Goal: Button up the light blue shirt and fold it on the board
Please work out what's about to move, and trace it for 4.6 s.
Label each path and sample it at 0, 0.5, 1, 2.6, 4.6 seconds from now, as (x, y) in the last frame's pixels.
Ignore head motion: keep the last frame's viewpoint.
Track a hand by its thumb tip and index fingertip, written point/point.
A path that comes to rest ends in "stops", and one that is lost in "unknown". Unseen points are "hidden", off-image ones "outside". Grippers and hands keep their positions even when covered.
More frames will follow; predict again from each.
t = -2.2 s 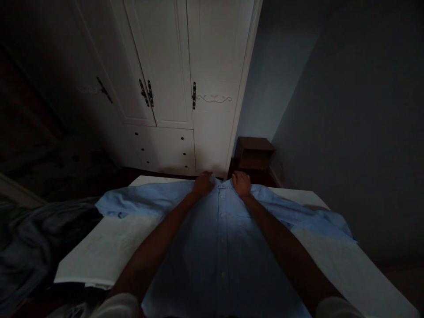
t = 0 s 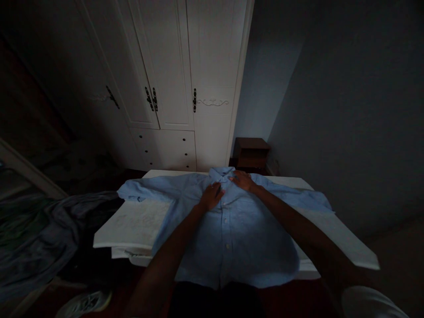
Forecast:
light blue button-up shirt: (224, 216) (224, 216) (226, 220) (234, 212) (224, 211)
left hand: (222, 192)/(221, 184) (166, 188)/(165, 186) (165, 181)/(160, 182) (263, 221)/(260, 204) (164, 176)/(160, 180)

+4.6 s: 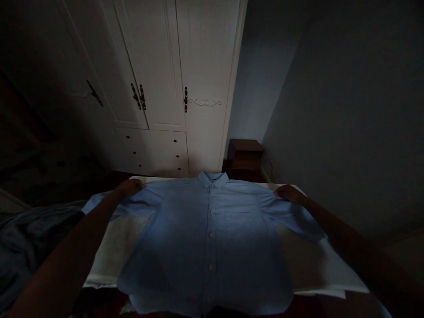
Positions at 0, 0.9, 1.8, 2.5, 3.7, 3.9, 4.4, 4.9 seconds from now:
light blue button-up shirt: (212, 226) (211, 231) (213, 242) (213, 242) (202, 247) (199, 248) (208, 243) (206, 245)
left hand: (146, 184)/(141, 189) (183, 215)/(181, 201) (202, 234)/(200, 216) (139, 217)/(140, 208) unknown
right hand: (274, 193)/(278, 197) (288, 197)/(287, 198) (264, 213)/(264, 203) (242, 211)/(249, 202) (220, 243)/(211, 228) (217, 246)/(209, 232) (154, 212)/(144, 205) (131, 228)/(127, 223)

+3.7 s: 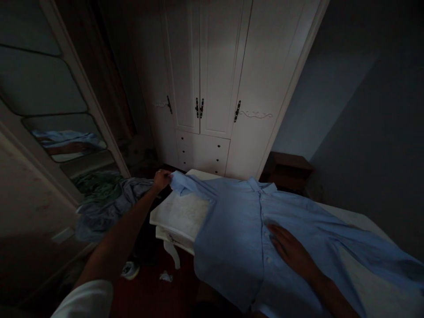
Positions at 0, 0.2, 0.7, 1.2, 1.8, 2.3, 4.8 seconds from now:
light blue button-up shirt: (265, 233) (265, 232) (264, 236) (265, 236) (266, 237) (263, 236) (256, 230)
right hand: (272, 241)/(264, 226) (271, 243)/(263, 228) (226, 196)/(218, 189) (198, 205)/(194, 201) (268, 169)/(263, 167) (357, 299)/(340, 275) (224, 180)/(228, 182)

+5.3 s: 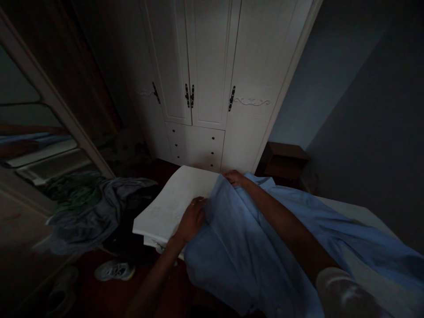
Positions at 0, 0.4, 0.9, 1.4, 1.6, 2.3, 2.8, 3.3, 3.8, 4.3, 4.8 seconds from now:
light blue button-up shirt: (253, 230) (256, 233) (260, 235) (262, 236) (262, 235) (255, 233) stops
right hand: (220, 177)/(223, 180) (234, 208)/(241, 203) (246, 203)/(247, 205) (243, 202)/(239, 195) (225, 183)/(225, 177) (220, 174)/(219, 172) (221, 176)/(218, 177) (222, 174)/(218, 174) (214, 185)/(215, 186) (216, 181)/(214, 183) (226, 187)/(226, 181)

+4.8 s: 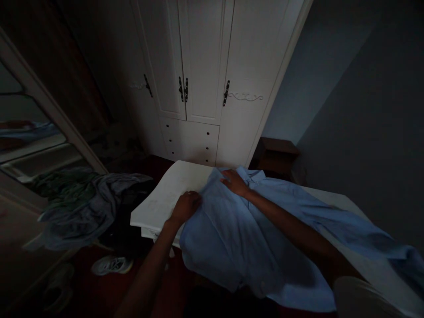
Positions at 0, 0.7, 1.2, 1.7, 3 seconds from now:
light blue button-up shirt: (248, 220) (250, 222) (249, 224) (251, 224) (243, 213)
left hand: (202, 200)/(204, 200) (203, 202)/(200, 193) (205, 204)/(199, 192) (203, 197)/(200, 193) (285, 234)/(278, 214)
right hand: (221, 179)/(220, 174) (273, 283)/(279, 274) (279, 294)/(278, 295) outside outside

